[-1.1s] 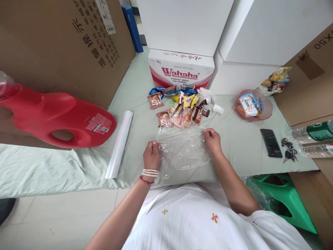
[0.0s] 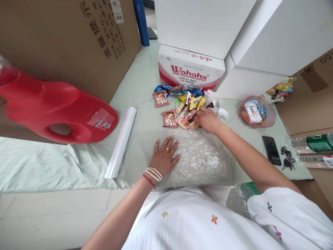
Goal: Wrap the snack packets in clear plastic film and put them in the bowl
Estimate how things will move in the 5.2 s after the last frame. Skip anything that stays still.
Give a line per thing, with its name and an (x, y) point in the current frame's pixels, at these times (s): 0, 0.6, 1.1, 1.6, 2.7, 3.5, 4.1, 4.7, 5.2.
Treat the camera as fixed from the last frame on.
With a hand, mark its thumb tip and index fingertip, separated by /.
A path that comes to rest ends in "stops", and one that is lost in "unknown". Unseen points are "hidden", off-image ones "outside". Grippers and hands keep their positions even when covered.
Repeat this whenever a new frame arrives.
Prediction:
clear plastic film sheet: (195, 157) (195, 157) (195, 157) (195, 157) (195, 157) (194, 154) (192, 146) (190, 141) (199, 146)
pink snack packet: (191, 124) (183, 122) (199, 129) (195, 148) (194, 149) (197, 152) stops
left hand: (179, 156)/(179, 142) (180, 156)/(179, 142) (179, 155)/(177, 140) (176, 154)/(175, 141) (177, 163)/(177, 146) (174, 175)/(177, 175) (174, 144)/(172, 147) (190, 156)/(199, 147) (192, 156)/(198, 149)
right hand: (195, 121)/(195, 121) (184, 124)/(184, 118) (203, 129)/(199, 127) (194, 148)/(191, 140) (197, 154)/(194, 145) (218, 171)/(215, 172) (211, 147)/(205, 145) (201, 144)/(195, 143) (197, 135)/(195, 136)

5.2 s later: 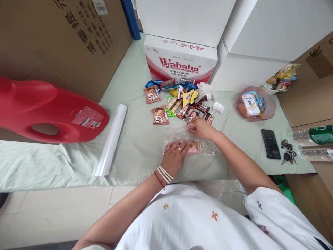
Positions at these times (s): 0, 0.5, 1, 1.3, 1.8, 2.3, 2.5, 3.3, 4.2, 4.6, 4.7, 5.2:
clear plastic film sheet: (191, 142) (178, 149) (184, 149) (193, 146) (196, 147) (182, 141) (182, 145) (203, 148) (261, 95) (263, 97) stops
pink snack packet: (191, 147) (185, 149) (183, 149) (192, 148) (184, 144) (182, 141) (182, 145) (202, 148) (261, 95) (263, 97) stops
clear plastic film sheet: (219, 107) (219, 107) (219, 107) (219, 107) (219, 107) (219, 107) (219, 107) (219, 107) (219, 107) (219, 107) (219, 107) (190, 140)
left hand: (184, 152)/(191, 146) (154, 141)/(161, 138) (177, 147)/(171, 150) (190, 151)/(193, 145) (186, 154)/(190, 142) (186, 156)/(189, 148) (178, 146)/(175, 141) (201, 173)/(212, 169) (166, 162)/(170, 157) (166, 162)/(170, 157) (166, 162)/(169, 158) (178, 159)/(175, 155)
right hand: (189, 131)/(188, 132) (194, 155)/(181, 151) (188, 157)/(179, 155) (195, 164)/(186, 159) (207, 144)/(208, 145) (188, 140)/(186, 142) (189, 143)/(186, 143) (211, 153)/(209, 153) (268, 89)/(263, 94) (266, 93)/(272, 92) (235, 103)/(232, 100) (193, 141)/(194, 142)

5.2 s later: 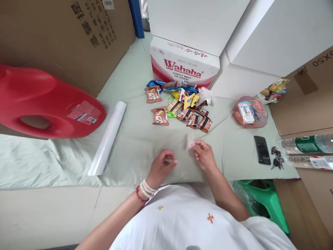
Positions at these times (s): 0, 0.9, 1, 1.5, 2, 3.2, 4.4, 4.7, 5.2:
clear plastic film sheet: (189, 142) (175, 162) (177, 160) (183, 151) (190, 143) (189, 148) (182, 154) (182, 155) (187, 154)
left hand: (177, 160)/(174, 156) (175, 160)/(170, 160) (171, 158)/(167, 159) (157, 144)/(151, 144) (188, 162)/(195, 157) (185, 149)/(183, 151) (159, 140)/(157, 145) (163, 144)/(159, 151) (174, 137)/(169, 140)
right hand: (193, 144)/(193, 144) (179, 167)/(177, 163) (186, 159)/(184, 160) (214, 156)/(210, 158) (198, 167)/(192, 167) (201, 153)/(201, 154) (203, 136)/(204, 138) (202, 138)/(201, 140) (204, 138)/(202, 140)

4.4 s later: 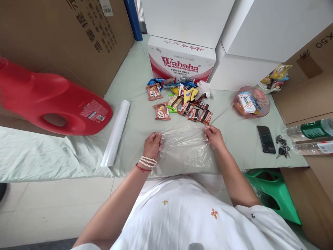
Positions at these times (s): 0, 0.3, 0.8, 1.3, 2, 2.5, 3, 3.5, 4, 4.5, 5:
clear plastic film sheet: (184, 146) (184, 147) (190, 147) (189, 144) (191, 146) (191, 146) (191, 146) (191, 146) (191, 146) (191, 149) (186, 137)
white snack packet: (182, 89) (182, 89) (182, 89) (182, 89) (182, 89) (182, 89) (187, 92) (185, 91) (194, 138) (196, 141) (196, 141)
left hand: (162, 132)/(160, 138) (166, 137)/(162, 144) (176, 130)/(171, 134) (163, 124)/(158, 121) (165, 124)/(162, 118) (179, 146)/(177, 133) (182, 152)/(178, 133) (182, 153)/(176, 133) (182, 154)/(177, 133) (176, 175)/(180, 169) (167, 134)/(164, 133)
right hand: (204, 127)/(205, 130) (203, 130)/(203, 132) (206, 130)/(203, 132) (207, 124)/(205, 125) (181, 163)/(175, 154) (182, 122)/(179, 122) (192, 81)/(195, 86) (185, 87)/(188, 83) (199, 137)/(202, 131) (207, 167)/(205, 160) (208, 127)/(206, 128)

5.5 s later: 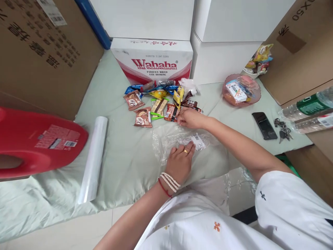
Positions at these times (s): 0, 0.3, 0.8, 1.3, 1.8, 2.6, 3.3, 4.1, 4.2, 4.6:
clear plastic film sheet: (180, 141) (186, 144) (182, 149) (190, 140) (188, 139) (174, 143) (236, 79) stops
white snack packet: (195, 143) (187, 142) (185, 145) (185, 144) (185, 140) (174, 142) (236, 79) stops
left hand: (190, 156)/(197, 147) (187, 156)/(193, 147) (161, 148)/(157, 143) (182, 141)/(185, 139) (186, 148)/(189, 143) (163, 150)/(166, 151) (147, 170)/(149, 166) (145, 175)/(147, 172) (148, 171)/(150, 169) (167, 147)/(168, 149)
right hand: (181, 124)/(179, 124) (197, 145)/(188, 148) (194, 153)/(181, 154) (194, 156)/(182, 156) (192, 131)/(192, 130) (175, 158)/(168, 150) (244, 73)/(243, 76) unknown

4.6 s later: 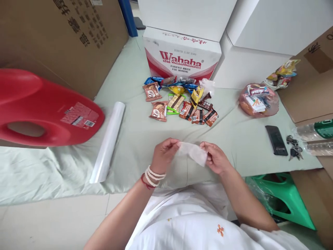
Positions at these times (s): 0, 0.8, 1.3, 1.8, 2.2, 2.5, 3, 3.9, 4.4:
clear plastic film sheet: (192, 152) (186, 153) (186, 144) (188, 146) (189, 155) (195, 164) (196, 157) (185, 160) (182, 157)
left hand: (183, 144)/(183, 146) (169, 142)/(168, 144) (173, 146)/(173, 147) (155, 149)/(158, 155) (178, 135)/(172, 130) (195, 153)/(183, 159) (194, 153)/(187, 147) (170, 143)/(174, 146) (163, 140)/(171, 137)
right hand: (199, 151)/(199, 152) (194, 174)/(187, 174) (184, 151)/(182, 151) (216, 145)/(215, 146) (214, 160)/(211, 162) (221, 165)/(217, 166) (201, 149)/(200, 151) (207, 154)/(204, 144) (192, 134)/(191, 137)

